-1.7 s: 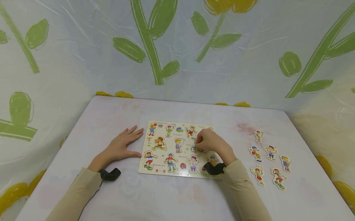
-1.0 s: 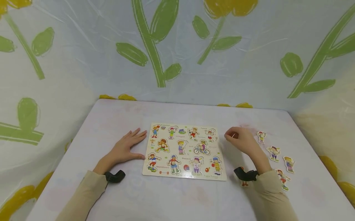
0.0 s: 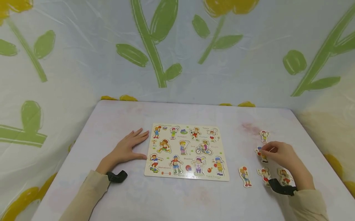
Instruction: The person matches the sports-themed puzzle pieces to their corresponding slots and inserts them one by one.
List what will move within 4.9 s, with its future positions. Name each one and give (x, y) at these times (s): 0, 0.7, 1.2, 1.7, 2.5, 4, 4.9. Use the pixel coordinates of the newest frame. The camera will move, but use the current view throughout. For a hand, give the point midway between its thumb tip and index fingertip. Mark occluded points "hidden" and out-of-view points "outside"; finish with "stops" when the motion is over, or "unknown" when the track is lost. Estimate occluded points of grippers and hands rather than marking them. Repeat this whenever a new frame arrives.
table tennis player puzzle piece with blue cap: (262, 154) (262, 154) (260, 153) (256, 150) (239, 151) (219, 166) (219, 166)
right hand: (267, 151) (267, 154) (266, 154) (262, 150) (245, 151) (224, 166) (230, 162)

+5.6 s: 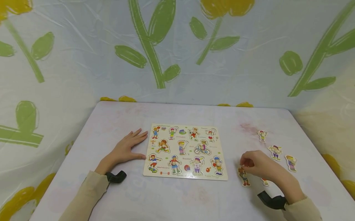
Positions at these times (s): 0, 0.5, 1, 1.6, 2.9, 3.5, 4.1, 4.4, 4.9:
basketball player puzzle piece: (243, 176) (244, 176) (243, 175) (240, 171) (222, 153) (210, 145) (190, 138) (181, 134) (166, 130)
right hand: (246, 168) (248, 176) (248, 178) (244, 172) (227, 154) (215, 146) (196, 140) (187, 136) (170, 131)

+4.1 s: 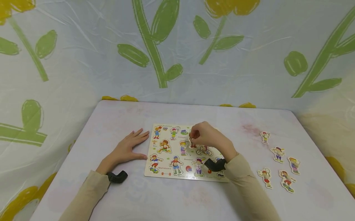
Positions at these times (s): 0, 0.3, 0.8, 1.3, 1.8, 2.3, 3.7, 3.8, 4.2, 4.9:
basketball player puzzle piece: (192, 139) (183, 135) (167, 130) (158, 132) stops
right hand: (198, 140) (189, 136) (172, 131) (164, 132) (162, 133) (163, 134) (208, 124) (213, 123) (234, 122) (267, 129)

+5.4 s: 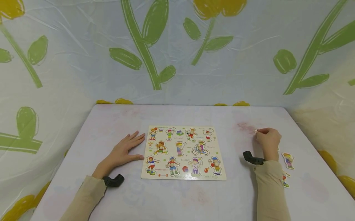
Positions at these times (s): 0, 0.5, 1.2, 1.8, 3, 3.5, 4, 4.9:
badminton player puzzle piece with green shirt: (258, 134) (257, 134) (249, 131) (235, 127) (200, 115) (184, 121) (176, 130) (169, 135)
right hand: (264, 133) (264, 132) (254, 128) (240, 124) (204, 113) (189, 119) (180, 128) (174, 133)

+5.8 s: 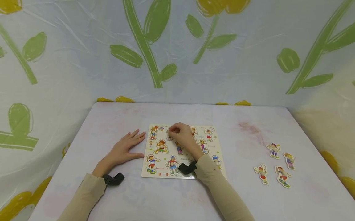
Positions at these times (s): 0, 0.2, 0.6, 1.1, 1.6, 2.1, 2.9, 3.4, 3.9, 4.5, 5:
golfer puzzle piece with yellow hat and purple outfit: (290, 161) (290, 161) (290, 161) (290, 161) (290, 161) (290, 161) (289, 161) (290, 160) (282, 153) (261, 145) (243, 140)
right hand: (174, 132) (174, 131) (185, 127) (217, 123) (245, 128) (281, 142) (296, 160) (299, 159) (289, 152) (266, 146) (248, 140)

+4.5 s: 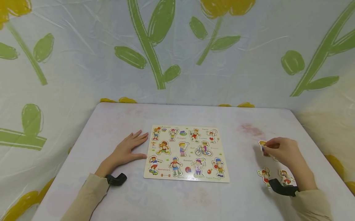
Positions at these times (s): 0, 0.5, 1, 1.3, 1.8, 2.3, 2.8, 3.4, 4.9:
golfer puzzle piece with yellow hat and purple outfit: (265, 148) (246, 142) (228, 137) (217, 136) (200, 135) (187, 142) (183, 148) stops
right hand: (269, 149) (252, 142) (233, 137) (223, 135) (206, 135) (194, 142) (189, 149) (189, 150) (224, 138)

